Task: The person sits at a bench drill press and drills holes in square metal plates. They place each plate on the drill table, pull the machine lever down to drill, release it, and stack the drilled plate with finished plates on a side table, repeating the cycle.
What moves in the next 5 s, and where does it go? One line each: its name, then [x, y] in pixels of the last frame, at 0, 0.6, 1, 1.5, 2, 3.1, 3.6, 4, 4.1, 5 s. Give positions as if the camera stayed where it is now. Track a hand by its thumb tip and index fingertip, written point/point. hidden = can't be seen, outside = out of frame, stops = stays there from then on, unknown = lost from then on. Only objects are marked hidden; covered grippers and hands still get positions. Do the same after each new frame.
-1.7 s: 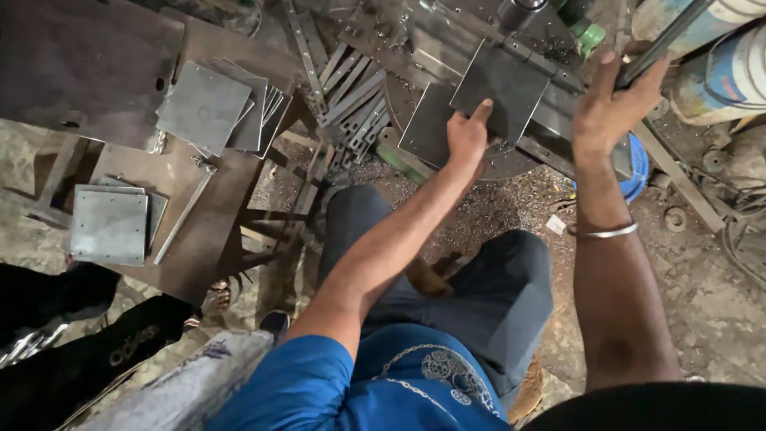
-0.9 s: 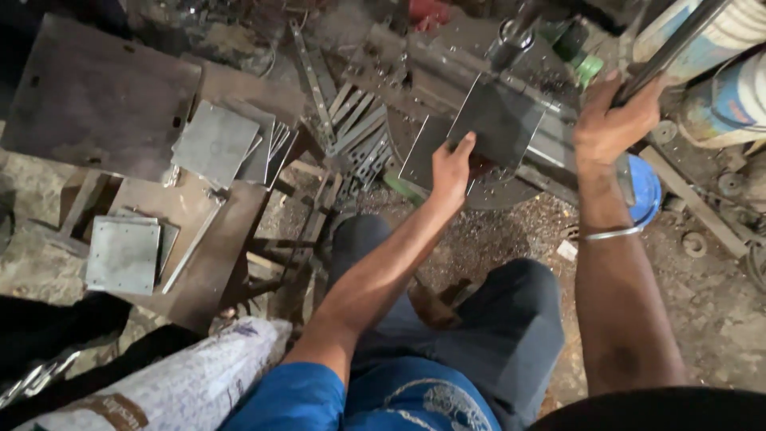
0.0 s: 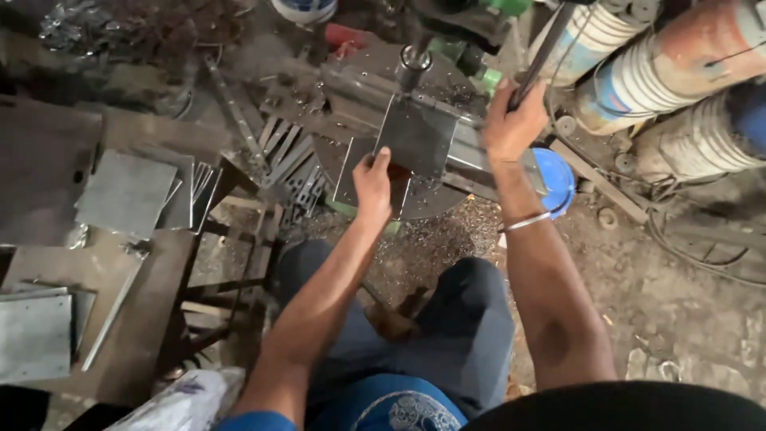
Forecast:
square metal plate: [415, 136] [411, 136] [410, 135] [409, 136] [407, 138] [406, 139] [423, 182] [327, 115] [372, 127] [390, 138]
drill press feed lever: [542, 54] [528, 63] [533, 55] [532, 51] [538, 46] [540, 91] [527, 124] [505, 95] [502, 90] [517, 105]
left hand: [380, 153]/[385, 162] [387, 146]/[392, 147] [389, 145]/[393, 148] [387, 146]/[392, 147] [382, 145]/[387, 142] [385, 150]/[388, 152] [409, 186]/[411, 187] [309, 129]/[305, 125] [353, 143]/[347, 143] [370, 139]/[373, 144]
right hand: [504, 78]/[513, 79] [503, 75]/[514, 72] [505, 74]/[515, 70] [504, 72]/[516, 67] [516, 63]/[533, 52] [512, 101]/[560, 30] [644, 45]/outside unknown

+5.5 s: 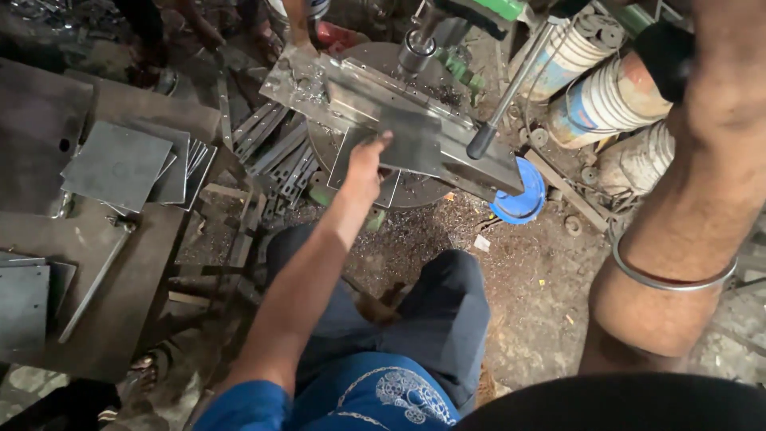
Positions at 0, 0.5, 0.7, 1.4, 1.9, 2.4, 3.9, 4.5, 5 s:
square metal plate: [409, 140] [401, 128] [393, 126] [391, 127] [390, 126] [392, 129] [393, 132] [401, 128] [402, 125]
drill press feed lever: [528, 93] [526, 83] [525, 78] [555, 100] [537, 90] [538, 82] [542, 76] [552, 76] [553, 71]
left hand: [387, 138]/[388, 134] [394, 141]/[391, 137] [386, 136]/[383, 131] [393, 141]/[385, 133] [389, 138]/[384, 134] [393, 142]/[389, 138] [390, 142]/[390, 137] [359, 138]/[356, 133] [365, 133]/[367, 138]

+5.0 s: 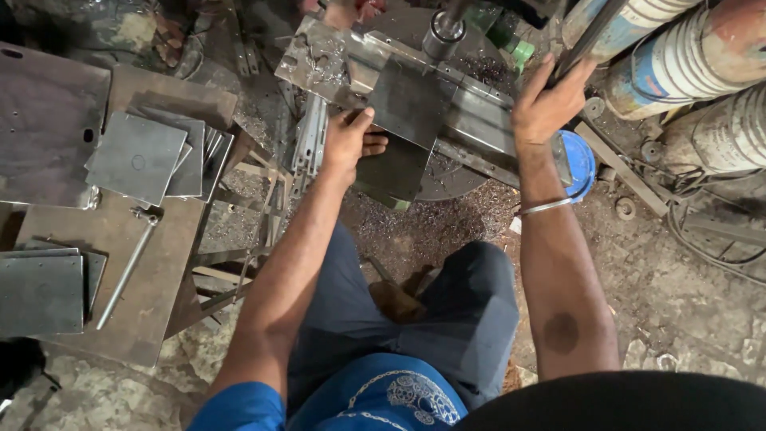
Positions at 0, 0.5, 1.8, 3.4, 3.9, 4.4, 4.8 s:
square metal plate: [410, 103] [404, 105] [398, 102] [561, 259] [335, 100] [552, 269] [426, 169]
drill press feed lever: [584, 43] [572, 41] [574, 25] hidden [555, 109] [531, 112] [569, 108]
left hand: [370, 113]/[372, 117] [370, 115]/[375, 117] [394, 125]/[397, 126] [542, 260]/[534, 260] [356, 120]/[359, 116] [525, 260]/[527, 257] [413, 173]/[416, 168]
right hand: [552, 55]/[583, 44] [545, 52]/[564, 45] [557, 35]/[570, 33] unknown

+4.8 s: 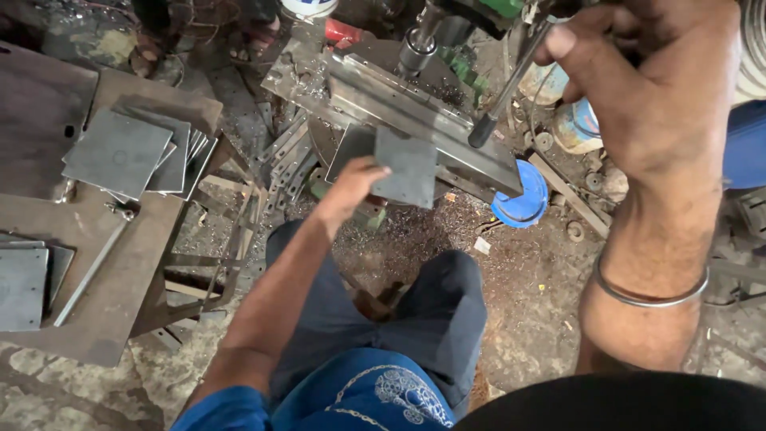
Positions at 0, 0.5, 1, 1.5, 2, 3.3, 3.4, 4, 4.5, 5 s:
square metal plate: [403, 168] [372, 121] [379, 122] [380, 121] [388, 132] [399, 136] [397, 135] [399, 133] [400, 132] [407, 135]
drill press feed lever: [511, 81] [498, 86] [507, 81] [501, 84] [505, 80] [502, 65] [503, 64] [503, 64] [505, 62] [530, 83]
left hand: [391, 171]/[394, 168] [356, 139]/[350, 145] [381, 138]/[374, 133] [380, 137]/[375, 131] [352, 143]/[373, 145] [395, 150]/[394, 148] [394, 150]/[393, 148] [396, 148]/[395, 149] [396, 147]/[395, 148] [403, 148]/[403, 149]
right hand: [556, 34]/[569, 19] [607, 13]/[586, 38] [604, 18]/[585, 32] [517, 71]/[533, 48] [521, 67]/[539, 48] [472, 111]/[483, 88] [470, 116]/[479, 98] [467, 117]/[480, 103] [467, 121]/[481, 110] [486, 125]/[538, 93]

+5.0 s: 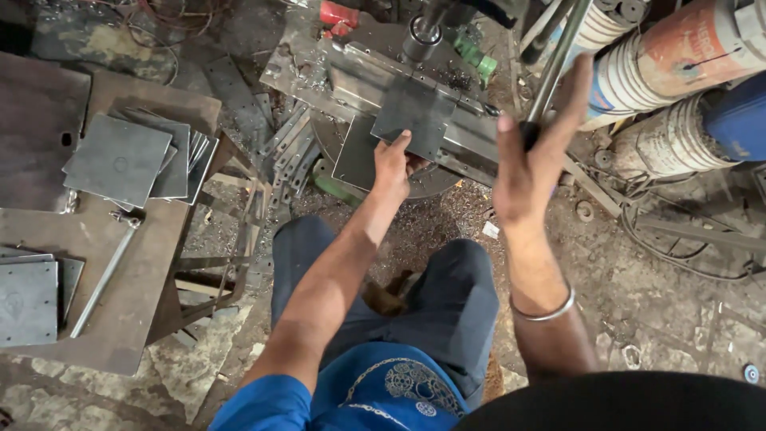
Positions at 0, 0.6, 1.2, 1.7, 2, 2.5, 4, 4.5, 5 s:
square metal plate: [413, 117] [417, 118] [416, 120] [416, 122] [416, 122] [417, 124] [410, 130] [407, 123] [525, 238]
drill press feed lever: [557, 62] [551, 59] [550, 54] [547, 59] [552, 57] [559, 52] [564, 37] [554, 76] [555, 112]
left hand: [408, 131]/[408, 133] [410, 131]/[413, 132] [409, 140]/[415, 140] [404, 173]/[402, 163] [405, 178]/[396, 165] [422, 160]/[428, 159] [415, 149]/[422, 168] [416, 139]/[420, 147] [508, 232]/[498, 233]
right hand: [504, 109]/[567, 74] [494, 88]/[502, 84] [515, 64]/[523, 70] [527, 62]/[535, 62] [531, 63]/[537, 64] [537, 61]/[549, 61] [540, 57]/[565, 57] [509, 121]/[553, 95] [669, 36]/[689, 5]

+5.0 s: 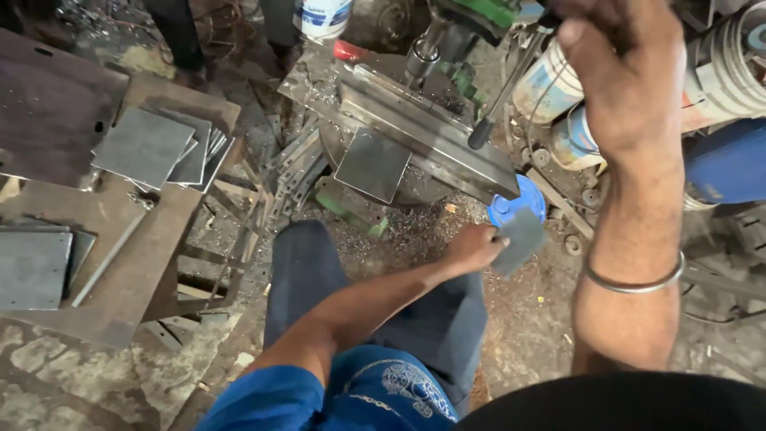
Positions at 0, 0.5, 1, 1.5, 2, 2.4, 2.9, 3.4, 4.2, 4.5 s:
square metal plate: [517, 242] [408, 137] [394, 119] [398, 128] [399, 128] stops
drill press feed lever: [509, 86] [527, 91] [521, 77] [525, 77] [521, 77] [518, 74] [543, 80] [545, 77] [547, 78] [546, 71]
left hand: [501, 235]/[492, 237] [392, 135]/[396, 138] [394, 132]/[387, 124] [397, 140]/[391, 133] [398, 139]/[394, 137] [399, 139]/[395, 138] [401, 138]/[396, 137] [401, 143]/[400, 139] [376, 203]/[384, 204] [340, 154]/[343, 146]
right hand: [580, 26]/[591, 6] [614, 19]/[599, 32] [616, 33]/[617, 62] [574, 59]/[575, 37] [534, 87]/[537, 65] [508, 104]/[516, 71] [496, 126]/[548, 85] [511, 95]/[519, 98] [520, 93]/[524, 97] [523, 94]/[528, 96]

